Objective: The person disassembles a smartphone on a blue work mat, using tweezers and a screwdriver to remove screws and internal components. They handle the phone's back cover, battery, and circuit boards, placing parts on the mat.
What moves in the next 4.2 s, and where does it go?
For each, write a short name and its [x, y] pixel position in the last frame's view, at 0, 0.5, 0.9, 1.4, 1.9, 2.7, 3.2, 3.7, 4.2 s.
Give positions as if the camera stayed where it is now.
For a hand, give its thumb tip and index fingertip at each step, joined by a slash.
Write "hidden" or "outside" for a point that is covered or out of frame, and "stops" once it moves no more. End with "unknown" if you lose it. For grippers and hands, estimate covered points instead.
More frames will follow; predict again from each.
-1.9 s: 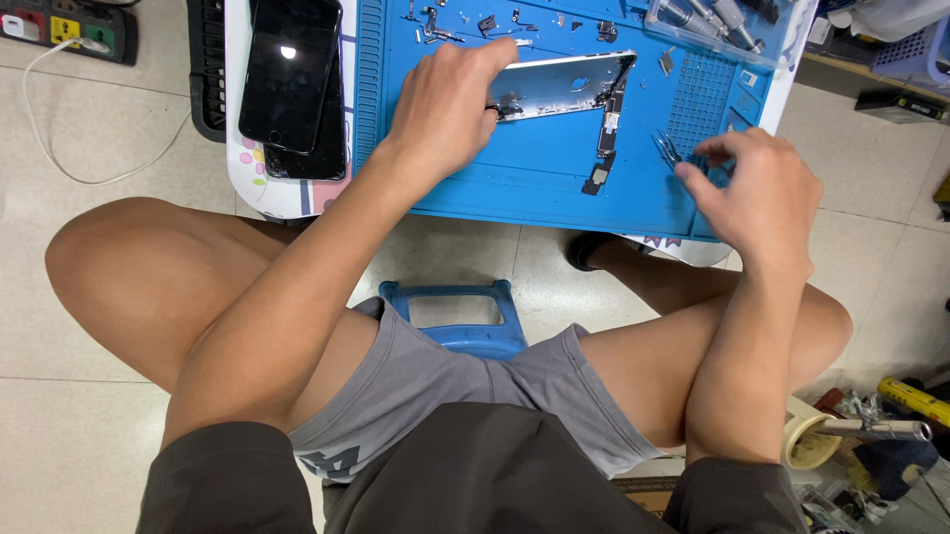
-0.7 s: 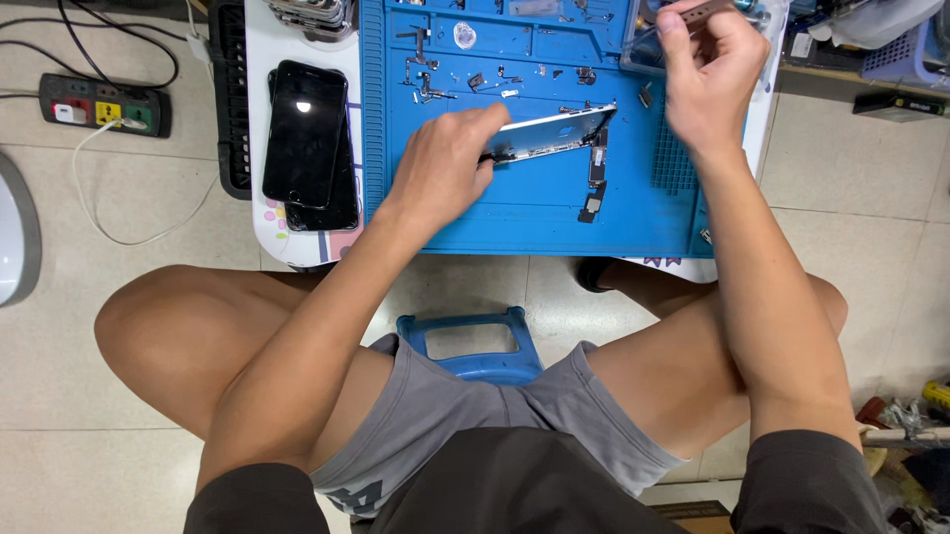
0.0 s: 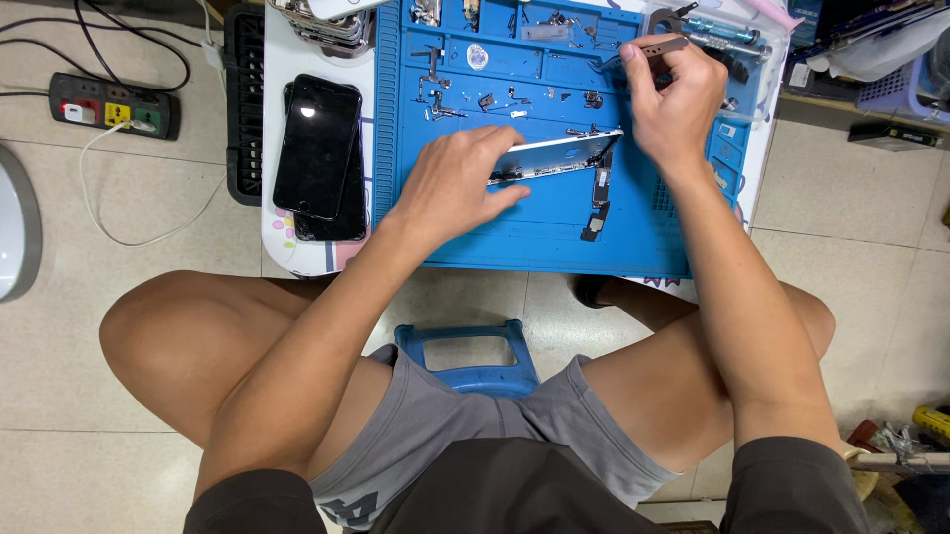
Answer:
curved metal tweezers: [650, 50] [657, 54] [662, 101] [648, 125] [631, 134] [635, 133] [599, 184] [589, 190] [587, 191]
left hand: [529, 193]/[519, 148] [521, 141]/[531, 140] [530, 141]/[548, 125] [541, 146]/[537, 123] [550, 155]/[546, 142] [549, 155]/[550, 154] [548, 150]/[546, 149] stops
right hand: [630, 45]/[626, 46] [636, 48]/[632, 49] [651, 92]/[635, 100] [638, 116]/[622, 124] [617, 127]/[604, 137] [621, 125]/[609, 137] [583, 181]/[586, 173] [583, 187]/[573, 182] [579, 191]/[571, 184]

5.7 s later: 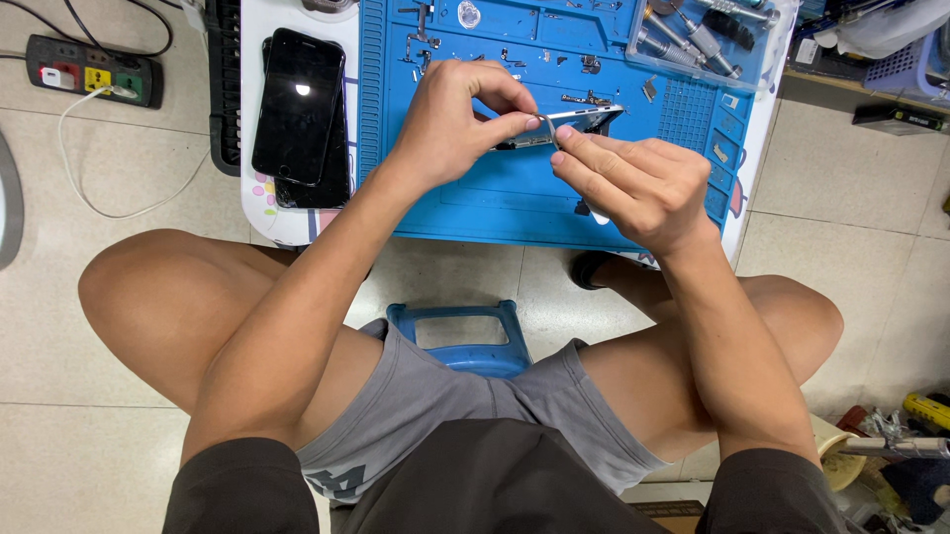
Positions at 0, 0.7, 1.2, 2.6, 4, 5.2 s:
curved metal tweezers: [573, 166] [592, 134] [659, 147] [552, 161] stops
left hand: [540, 118]/[534, 120] [540, 120]/[536, 115] [538, 111]/[540, 108] [485, 136]/[500, 115] stops
right hand: [574, 166]/[556, 157] [584, 133]/[580, 124] [644, 136]/[637, 136] [540, 158]/[537, 148] stops

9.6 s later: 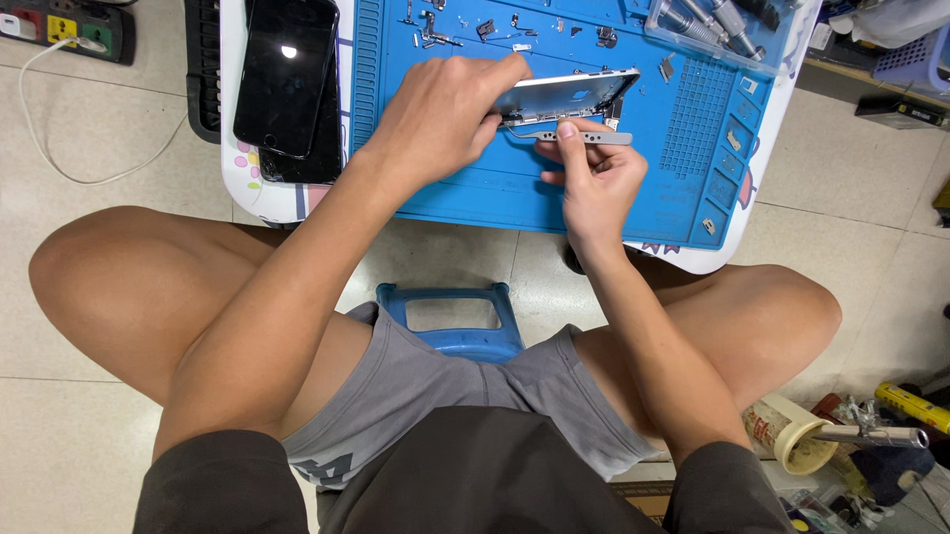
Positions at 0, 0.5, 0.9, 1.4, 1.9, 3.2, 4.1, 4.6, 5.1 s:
curved metal tweezers: [573, 136] [572, 134] [571, 132] [571, 132] [572, 132] [625, 132] [674, 166] stops
right hand: [566, 124]/[557, 122] [565, 118]/[566, 117] [563, 117]/[564, 117] [561, 116]/[563, 119] [561, 117]/[564, 117] [609, 118]/[613, 120] [676, 183]/[664, 172] [716, 104]/[713, 95] [762, 29]/[754, 36]

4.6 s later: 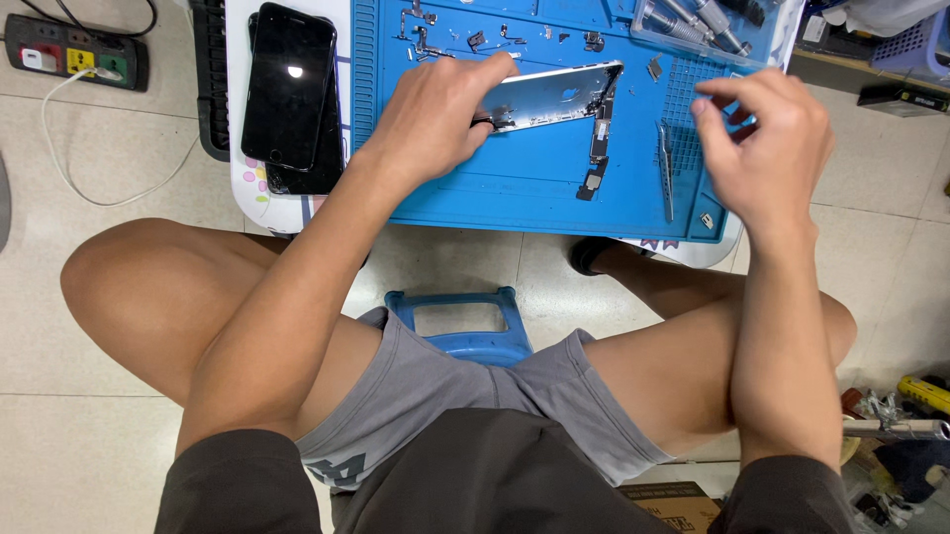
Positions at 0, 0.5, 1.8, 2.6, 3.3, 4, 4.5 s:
silver phone back housing: [543, 98] [543, 94] [528, 96] [524, 97] [532, 99] [543, 95] [542, 93]
silver precision screwdriver: [714, 18] [714, 18] [544, 106] [540, 104] [541, 115] [506, 150] [505, 149]
left hand: [478, 121]/[503, 81] [480, 121]/[500, 85] [482, 127]/[495, 83] [483, 127]/[495, 84] [475, 122]/[494, 89] [479, 125]/[491, 94] [475, 126]/[489, 100]
right hand: [701, 100]/[698, 92] [745, 26]/[739, 33] [541, 102]/[539, 105] [534, 97]/[534, 101] [551, 97]/[548, 101] [507, 138]/[508, 140] [506, 136]/[505, 136]

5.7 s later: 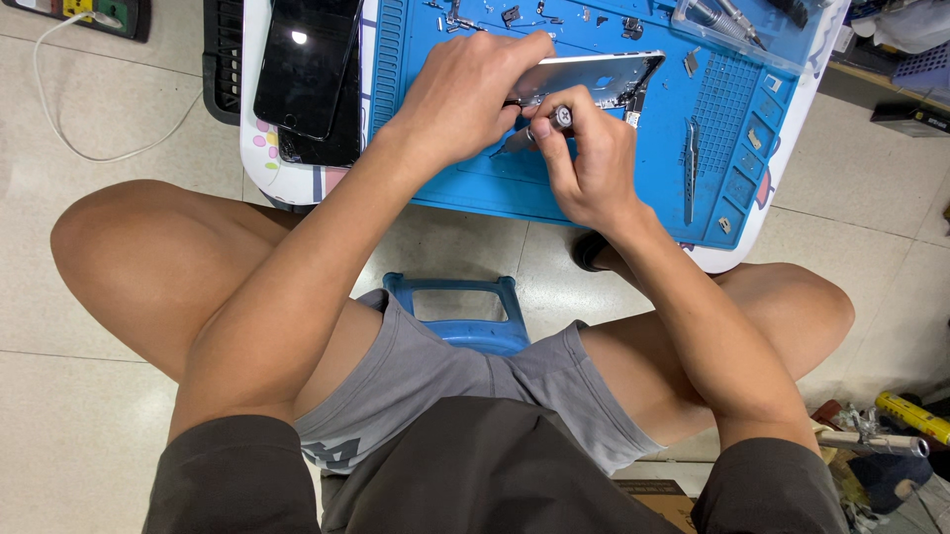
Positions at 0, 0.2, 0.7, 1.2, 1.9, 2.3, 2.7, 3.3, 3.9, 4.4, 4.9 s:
silver phone back housing: [582, 77] [582, 78] [582, 78] [581, 75] [566, 79] stops
silver precision screwdriver: [536, 131] [536, 131] [536, 131] [538, 130] [574, 90] [570, 88] [570, 88] [567, 100] [574, 87] stops
right hand: [541, 118]/[537, 118] [540, 118]/[536, 118] [540, 118]/[539, 120] [545, 116]/[543, 117] [587, 72]/[581, 81] [582, 68]/[579, 77] [583, 70]/[579, 80] [576, 80]/[577, 91] [587, 68]/[584, 72] stops

